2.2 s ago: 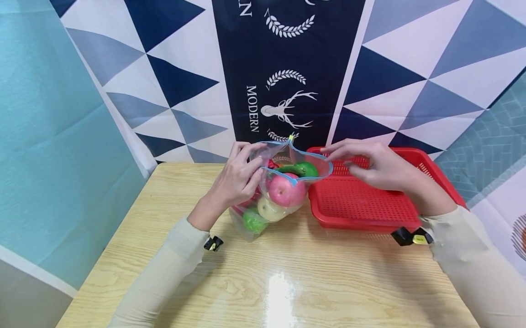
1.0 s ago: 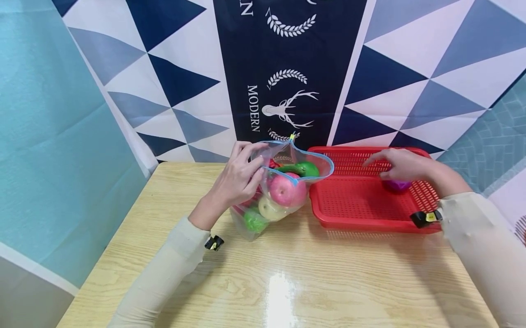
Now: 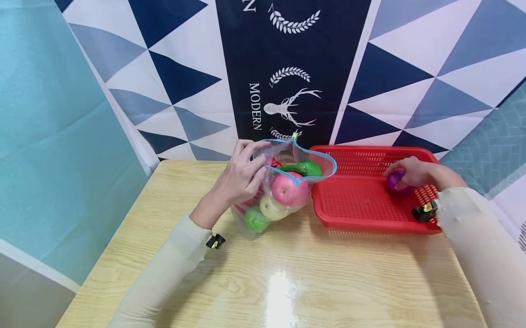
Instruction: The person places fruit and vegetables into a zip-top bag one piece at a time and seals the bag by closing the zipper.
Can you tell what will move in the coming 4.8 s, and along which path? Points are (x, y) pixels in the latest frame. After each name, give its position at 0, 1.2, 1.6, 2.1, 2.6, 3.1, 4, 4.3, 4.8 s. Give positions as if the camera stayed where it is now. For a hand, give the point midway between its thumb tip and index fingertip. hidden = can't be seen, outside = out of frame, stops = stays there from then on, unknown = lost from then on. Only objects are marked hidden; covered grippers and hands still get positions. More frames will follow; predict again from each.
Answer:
purple onion: (399, 180) (392, 171) (379, 162) (364, 151) (347, 138) (320, 144) (284, 158) (284, 158) (279, 156)
right hand: (401, 182) (395, 172) (383, 163) (370, 154) (355, 142) (332, 153) (319, 163) (313, 182) (317, 169)

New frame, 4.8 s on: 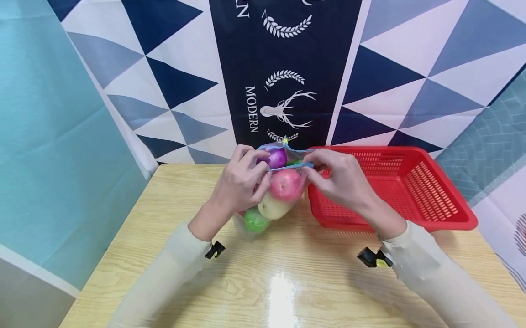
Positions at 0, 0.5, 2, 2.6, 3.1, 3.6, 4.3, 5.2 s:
clear zip-top bag with blue zipper: (273, 190) (264, 189) (260, 190) (262, 180) (261, 179) (263, 184) (262, 183) (258, 180)
purple onion: (275, 158) (264, 163) (253, 175) (260, 172) (261, 176) (259, 184) (257, 183) (256, 155)
left hand: (274, 172) (261, 146) (214, 144) (216, 153) (224, 156) (228, 154) (226, 154) (210, 149)
right hand: (312, 169) (314, 160) (322, 141) (325, 141) (311, 135) (233, 149) (244, 146) (320, 131)

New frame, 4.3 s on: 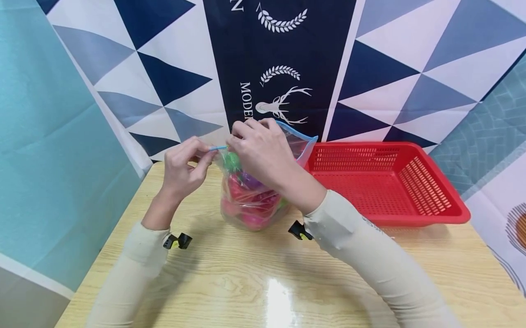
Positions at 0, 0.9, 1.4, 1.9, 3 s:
clear zip-top bag with blue zipper: (258, 180) (255, 178) (255, 178) (252, 179) (262, 195)
purple onion: (253, 180) (252, 153) (249, 155) (247, 154) hidden
left hand: (221, 152) (205, 147) (205, 153) (245, 188) (254, 191)
right hand: (240, 144) (317, 128) (297, 151) (285, 172) (279, 176)

